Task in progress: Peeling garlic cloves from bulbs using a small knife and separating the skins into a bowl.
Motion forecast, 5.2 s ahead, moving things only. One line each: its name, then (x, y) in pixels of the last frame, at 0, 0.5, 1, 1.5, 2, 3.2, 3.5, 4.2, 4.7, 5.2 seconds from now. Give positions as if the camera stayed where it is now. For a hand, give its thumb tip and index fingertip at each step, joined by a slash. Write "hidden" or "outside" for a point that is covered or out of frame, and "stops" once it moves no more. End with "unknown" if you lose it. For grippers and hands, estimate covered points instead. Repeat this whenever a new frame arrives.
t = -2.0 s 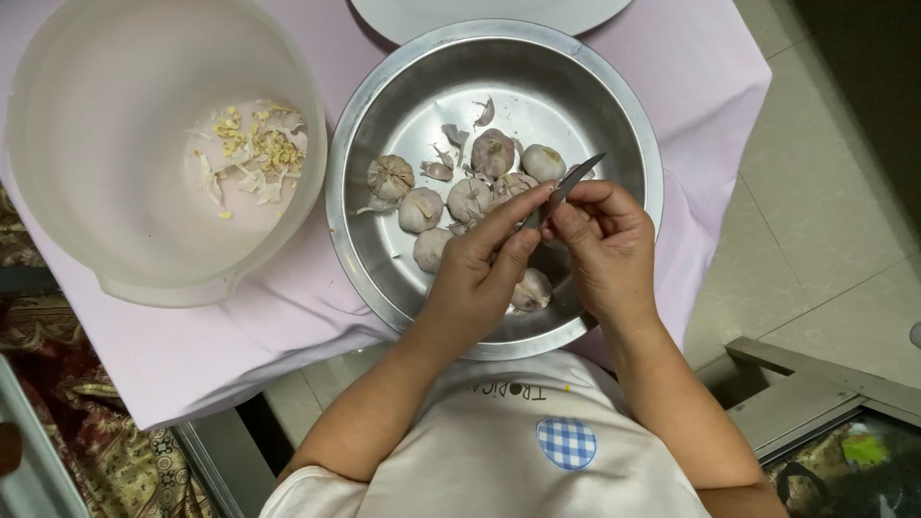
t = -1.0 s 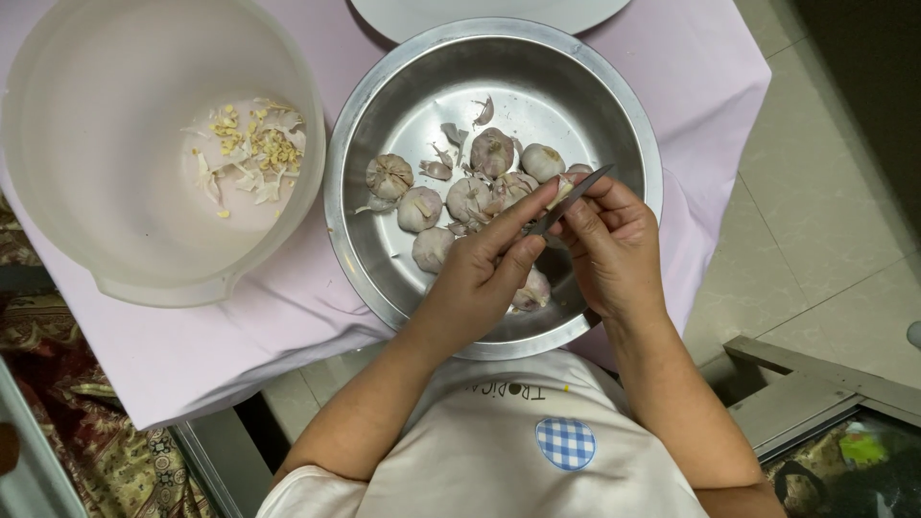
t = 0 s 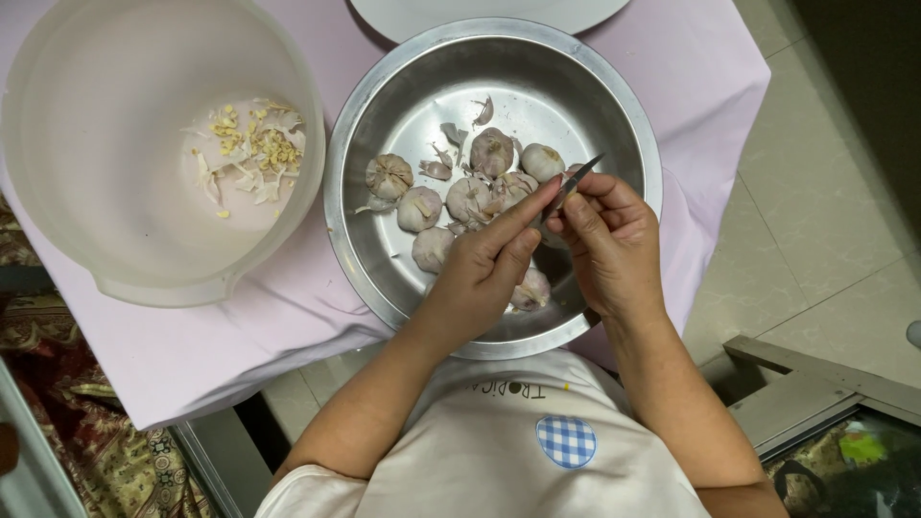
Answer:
small paring knife: (548, 210) (544, 212) (547, 215) (539, 200) (531, 198) (552, 206) (545, 201) (537, 224) (557, 215) (512, 201)
pale garlic clove: (567, 184) (563, 185) (567, 190) (562, 197) (574, 186) (576, 198) (575, 191) (570, 192) (574, 205) (571, 200)
left hand: (536, 233)/(562, 179) (531, 234)/(550, 182) (535, 237)/(557, 185) (514, 224)/(543, 183) (519, 225)/(527, 164) (536, 226)/(554, 179) (525, 226)/(548, 190) (527, 230)/(547, 192) (536, 242)/(557, 204) (501, 220)/(517, 170)
right hand: (576, 200)/(570, 187) (574, 196)/(568, 179) (564, 202)/(566, 171) (565, 207)/(567, 172) (583, 192)/(576, 173) (576, 203)/(583, 193) (585, 195)/(588, 175) (567, 202)/(575, 173) (589, 204)/(585, 190) (575, 209)/(596, 163)

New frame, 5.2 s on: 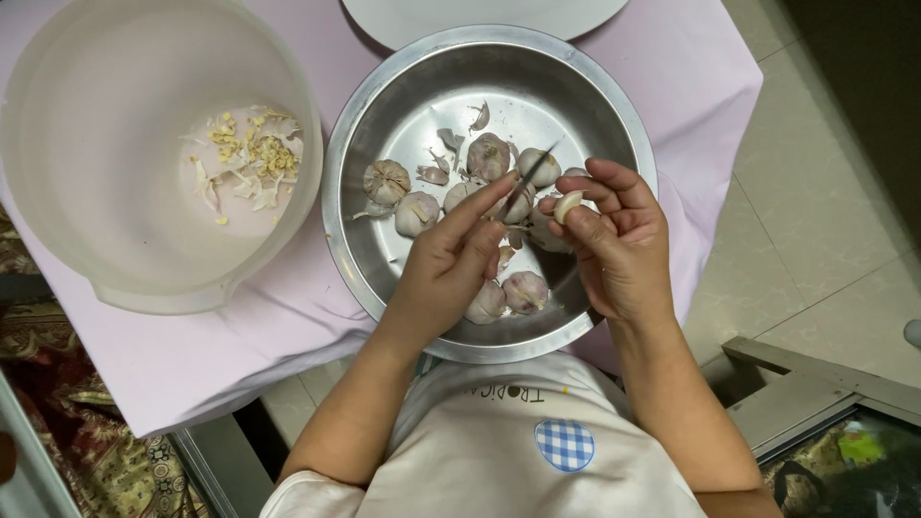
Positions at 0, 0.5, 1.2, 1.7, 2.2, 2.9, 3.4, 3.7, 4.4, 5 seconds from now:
small paring knife: (508, 206) (542, 230) (541, 222) (546, 225) (557, 228) (549, 214) (518, 207) (533, 215) (556, 227) (533, 213)
left hand: (497, 225)/(512, 175) (528, 252)/(544, 195) (522, 239)/(548, 203) (528, 248)/(551, 201) (531, 246)/(563, 200) (516, 251)/(541, 210) (497, 232)/(520, 184) (517, 247)/(529, 192) (536, 250)/(564, 200) (521, 237)/(543, 190)
right hand: (570, 213)/(591, 167) (550, 234)/(583, 174) (564, 221)/(583, 184) (566, 215)/(583, 181) (567, 224)/(582, 183) (586, 215)/(579, 181) (590, 216)/(583, 185) (583, 214)/(585, 184) (574, 218)/(585, 188) (575, 216)/(576, 185)

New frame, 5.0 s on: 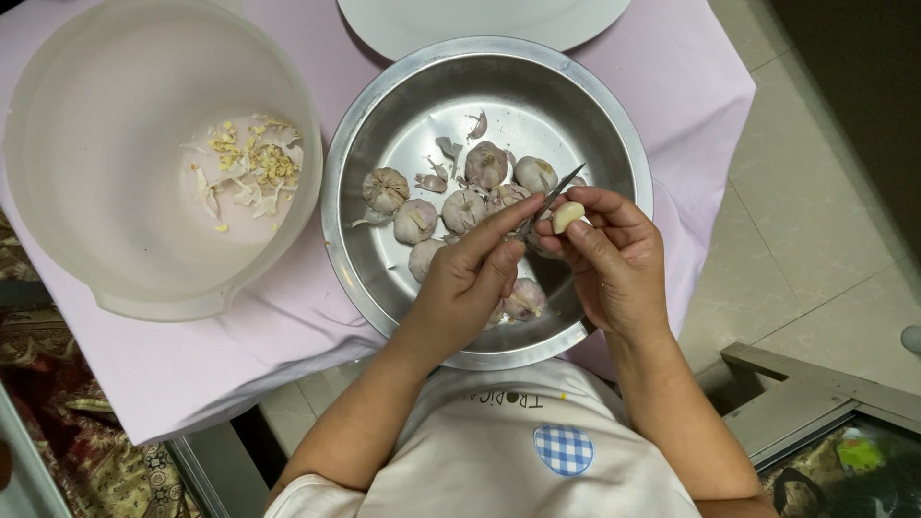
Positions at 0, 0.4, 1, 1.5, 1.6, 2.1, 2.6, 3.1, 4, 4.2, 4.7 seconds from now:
small paring knife: (530, 222) (551, 239) (545, 234) (544, 236) (545, 238) (540, 234) (549, 236) (540, 234) (546, 239) stops
left hand: (518, 246)/(540, 199) (537, 260)/(556, 205) (527, 252)/(553, 212) (536, 260)/(558, 203) (533, 259)/(558, 203) (523, 251)/(550, 210) (534, 256)/(560, 205) (525, 261)/(545, 213) (537, 260)/(558, 205) (531, 254)/(561, 211) (537, 263)/(557, 207)
right hand: (571, 224)/(572, 194) (570, 229)/(577, 197) (573, 233)/(580, 199) (567, 231)/(590, 179) stops

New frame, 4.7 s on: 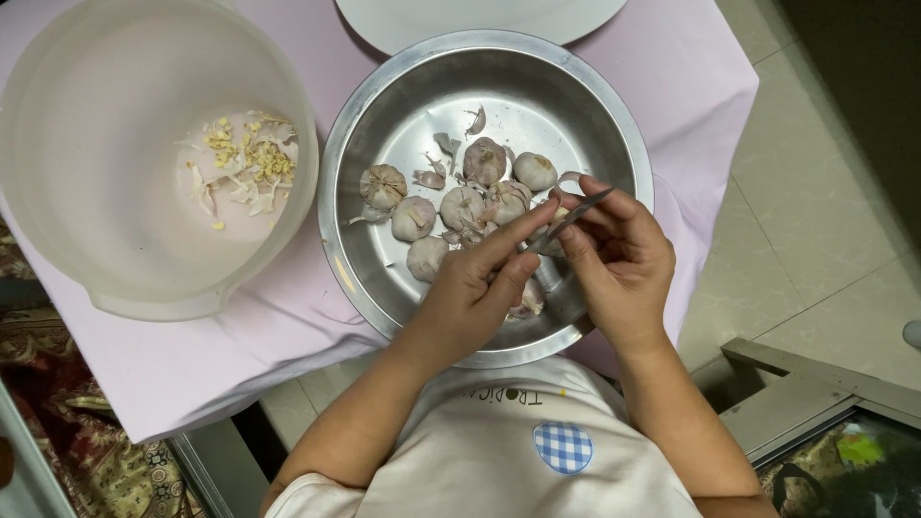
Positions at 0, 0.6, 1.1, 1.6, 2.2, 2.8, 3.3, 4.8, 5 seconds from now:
small paring knife: (545, 237) (542, 227) (516, 222) (552, 232) (515, 212) (553, 238) (510, 213) (553, 237) (551, 237)
left hand: (535, 262)/(555, 205) (525, 252)/(552, 207) (513, 244)/(529, 188) (538, 256)/(564, 204) (505, 239)/(520, 192) (541, 258)/(559, 200) (496, 235)/(515, 185) (537, 257)/(561, 207) (538, 257)/(562, 207)
right hand: (562, 229)/(586, 182) (565, 227)/(617, 165) (567, 223)/(603, 166) (567, 227)/(611, 174) (591, 217)/(589, 197) (580, 226)/(589, 189) (588, 223)/(585, 198) stops

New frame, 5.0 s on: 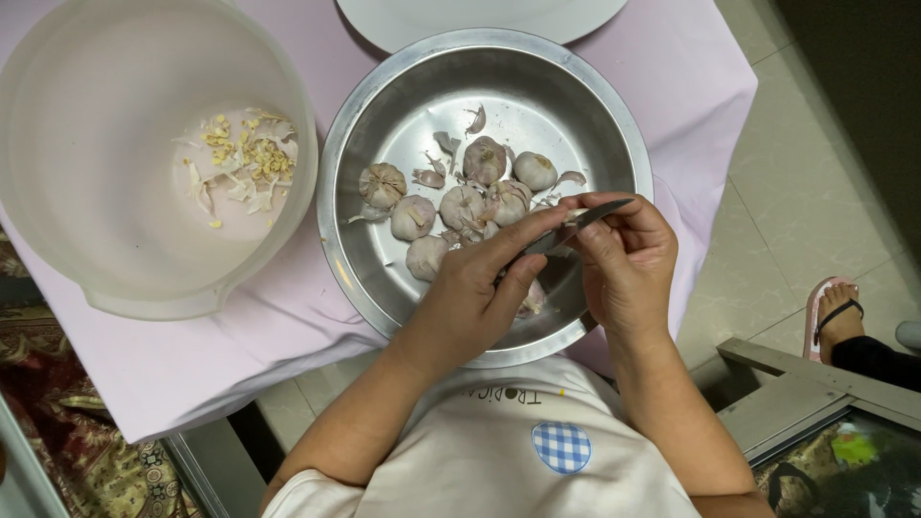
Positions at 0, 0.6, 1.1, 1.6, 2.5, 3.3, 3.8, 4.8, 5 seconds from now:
small paring knife: (555, 237) (554, 239) (547, 232) (556, 236) (518, 213) (574, 228) (528, 231) (494, 220) (494, 217)
pale garlic clove: (573, 217) (572, 217) (573, 218) (571, 215) (573, 208) (563, 211) (570, 218) (545, 223) (541, 229)
left hand: (542, 258)/(567, 207) (546, 255)/(569, 202) (530, 251)/(557, 210) (542, 257)/(563, 208) (508, 234)/(527, 179) (533, 263)/(566, 222) (515, 257)/(529, 199) (535, 233)/(516, 180) (529, 220)/(523, 208)
right hand: (584, 224)/(592, 201) (586, 222)/(585, 199) (582, 221)/(583, 194) (575, 223)/(599, 168) (574, 227)/(611, 161) (566, 233)/(621, 168) (578, 228)/(617, 169) (552, 241)/(581, 189) (540, 244)/(561, 203)

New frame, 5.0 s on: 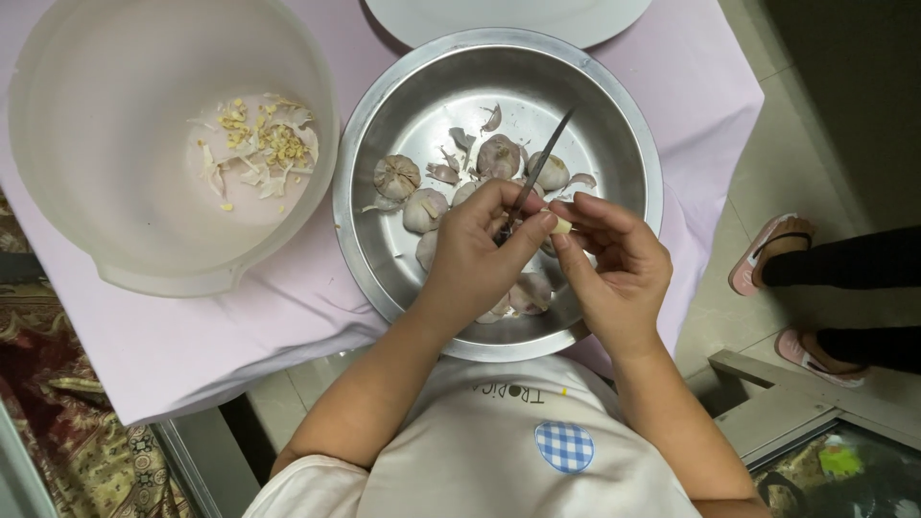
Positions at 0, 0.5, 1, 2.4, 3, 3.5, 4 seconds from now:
left hand: (550, 215)/(544, 203) (546, 210)/(548, 211) (559, 225)/(553, 221) (555, 223)/(551, 209) stops
right hand: (557, 240)/(580, 201) (570, 234)/(590, 189) (572, 239)/(601, 198) (562, 242)/(611, 181) stops

